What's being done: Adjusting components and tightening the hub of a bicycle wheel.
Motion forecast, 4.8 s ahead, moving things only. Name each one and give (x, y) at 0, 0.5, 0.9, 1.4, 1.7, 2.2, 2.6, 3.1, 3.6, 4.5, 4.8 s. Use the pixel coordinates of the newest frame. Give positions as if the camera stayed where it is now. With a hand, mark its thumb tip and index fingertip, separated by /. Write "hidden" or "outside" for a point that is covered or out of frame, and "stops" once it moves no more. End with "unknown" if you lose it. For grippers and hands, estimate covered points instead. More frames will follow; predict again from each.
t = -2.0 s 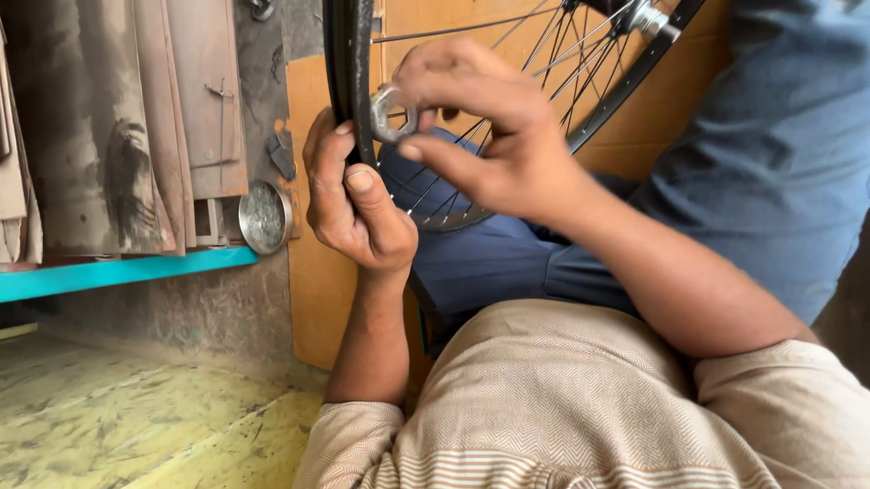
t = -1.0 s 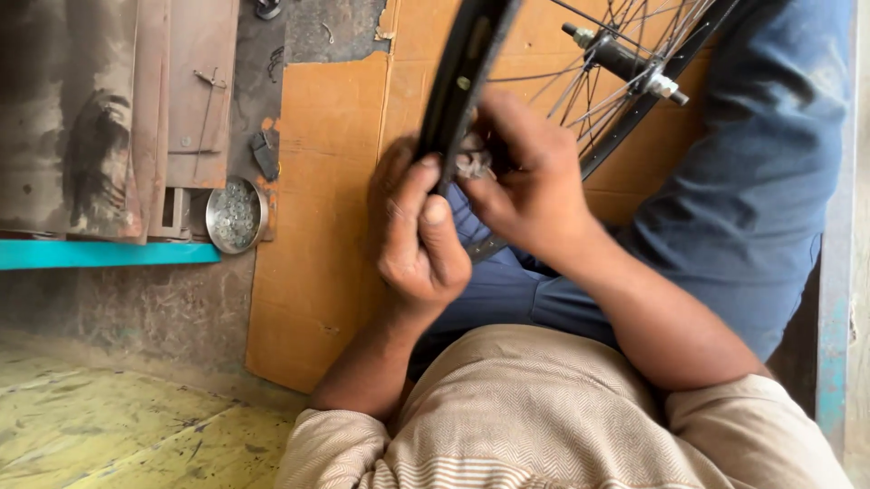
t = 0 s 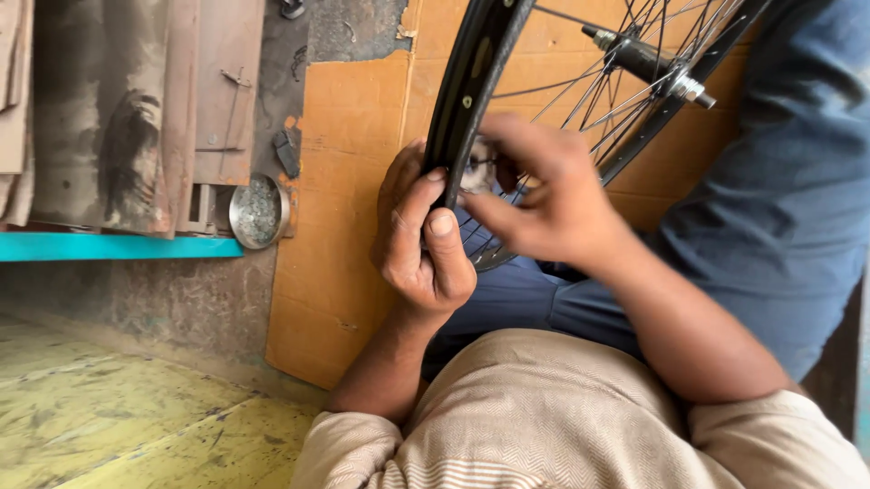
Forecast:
black spoked bicycle wheel: (639, 58) (644, 62) (635, 51) (646, 71) (636, 65) (641, 66) (641, 66) (629, 65) (628, 57) (577, 80) (596, 91)
round metal spoke wrench: (477, 166) (472, 164) (509, 133) (436, 126) (437, 105) (457, 115) (455, 118) (484, 89) (480, 120) (473, 169) (489, 179)
left hand: (441, 209)/(435, 167) (435, 209)/(425, 167) (455, 208)/(420, 170) (406, 183)/(393, 116) (410, 172)/(396, 107) (413, 169)/(407, 104) (413, 172)/(410, 107) (440, 181)/(403, 146) (439, 170)/(407, 131) (450, 195)/(435, 153) (492, 225)/(494, 189)
right hand: (469, 181)/(467, 131) (476, 206)/(473, 149) (503, 160)/(516, 121) (436, 154)/(451, 113) (448, 118)/(442, 95) (446, 123)/(444, 54) (452, 120)/(447, 56) (476, 124)/(490, 89) (450, 126)/(446, 120) (468, 191)/(469, 159) (513, 211)/(518, 175)

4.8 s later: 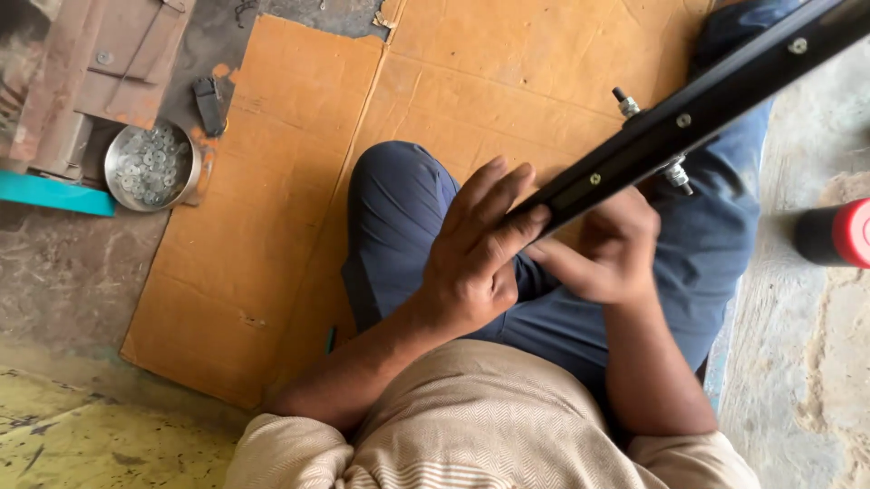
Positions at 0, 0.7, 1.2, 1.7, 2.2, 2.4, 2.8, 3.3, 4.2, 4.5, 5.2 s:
black spoked bicycle wheel: (650, 140) (676, 150) (673, 138) (675, 132) (672, 133) (667, 146) (658, 144) (666, 141) (655, 118) (672, 126) (673, 128)
round metal spoke wrench: (522, 194) (536, 221) (493, 207) (554, 187) (536, 202) (537, 197) (504, 209) (494, 186) (491, 100) (502, 129) (506, 150)
left hand: (500, 239)/(538, 205) (491, 225)/(526, 198) (465, 213)/(494, 184) (481, 242)/(471, 211) (462, 223)/(485, 177) (461, 230)/(479, 190) (455, 225)/(471, 182) (452, 213)/(465, 163) (439, 156)/(457, 81) (451, 168)/(477, 96) (463, 182)/(485, 124)
right hand: (532, 229)/(544, 196) (528, 198)/(532, 171) (488, 201)/(500, 181) (543, 199)/(552, 175) (544, 226)/(564, 209) (522, 218)/(529, 178) (514, 215)/(508, 198) (485, 198)/(497, 147) (470, 146)/(491, 96) (486, 128)/(499, 102) (503, 170)/(512, 139)

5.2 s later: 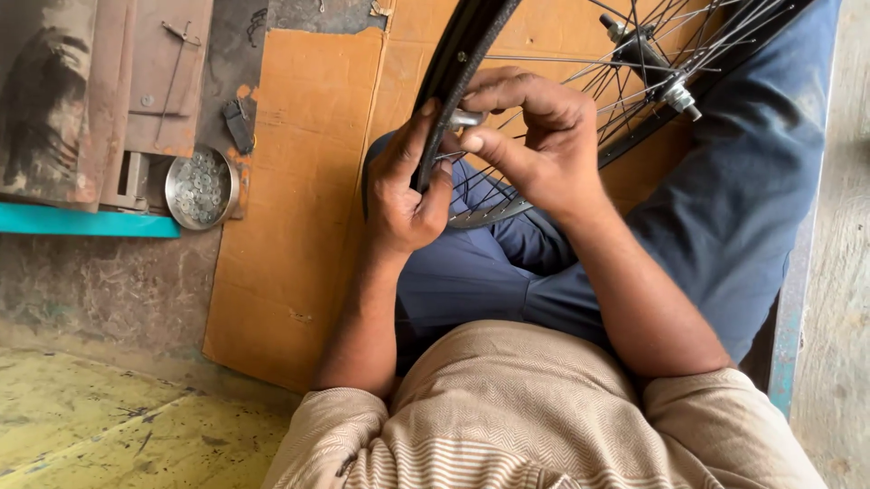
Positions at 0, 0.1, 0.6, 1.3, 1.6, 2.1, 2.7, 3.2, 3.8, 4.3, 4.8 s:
black spoked bicycle wheel: (644, 61) (639, 60) (629, 53) (651, 54) (648, 59) (645, 53) (650, 57) (650, 64) (690, 53) (741, 40) (729, 29)
round metal spoke wrench: (464, 120) (458, 118) (487, 104) (470, 151) (477, 145) (463, 136) (467, 145) (471, 158) (493, 166) (573, 154) (544, 141)
left hand: (436, 161)/(431, 97) (439, 167)/(425, 103) (447, 162)/(425, 101) (446, 181)/(429, 130) (449, 184)/(439, 135) (443, 179)/(427, 135) (443, 185)/(428, 141) (443, 191)/(428, 143) (469, 201)/(456, 172) (517, 205)/(491, 154) (486, 176)/(459, 112)
right hand: (464, 142)/(469, 107) (458, 143)/(470, 110) (472, 135)/(488, 101) (449, 171)/(464, 120) (462, 157)/(476, 108) (454, 174)/(465, 114) (457, 169)/(462, 110) (464, 160)/(473, 122) (486, 206)/(499, 148) (567, 201)/(575, 167) (540, 195)/(551, 143)

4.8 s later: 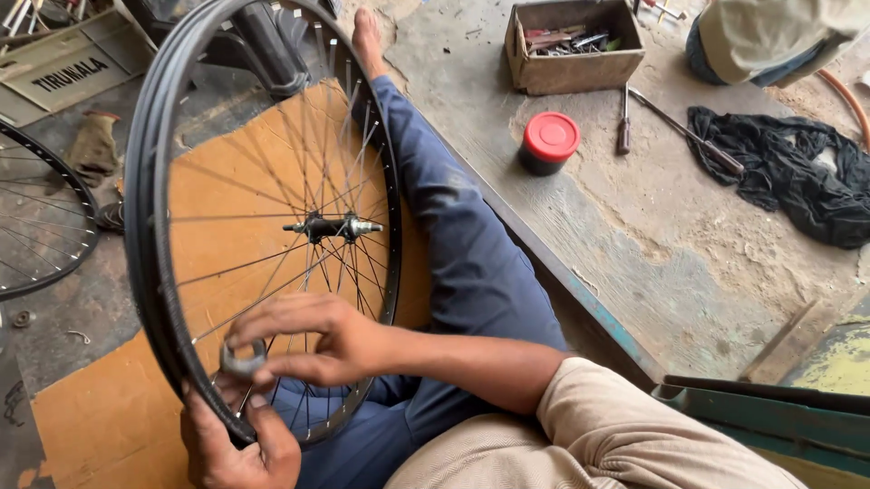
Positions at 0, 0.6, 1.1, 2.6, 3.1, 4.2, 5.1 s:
black spoked bicycle wheel: (328, 227) (322, 245) (334, 240) (338, 244) (340, 244) (330, 247) (329, 244)
round metal spoke wrench: (243, 357) (224, 363) (222, 380) (242, 384) (239, 381) (243, 373) (242, 375)
left hand: (256, 396)/(190, 377) (230, 403)/(191, 371) (228, 416)/(191, 383) (256, 419)/(216, 388) stops
right hand: (269, 388)/(249, 355) (243, 369)/(222, 356) (234, 391)/(215, 351) (252, 401)/(227, 361) (249, 409)/(223, 367) (254, 402)/(229, 358) (274, 394)/(242, 364)

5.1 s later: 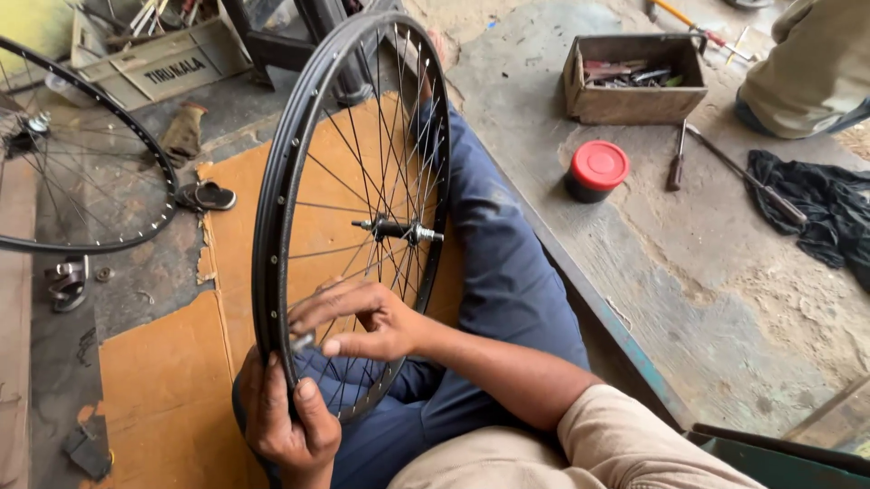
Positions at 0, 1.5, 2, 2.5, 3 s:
right hand: (328, 362)/(303, 329) (296, 357)/(294, 334) (314, 375)/(295, 329) (309, 376)/(292, 327) (305, 377)/(285, 331)

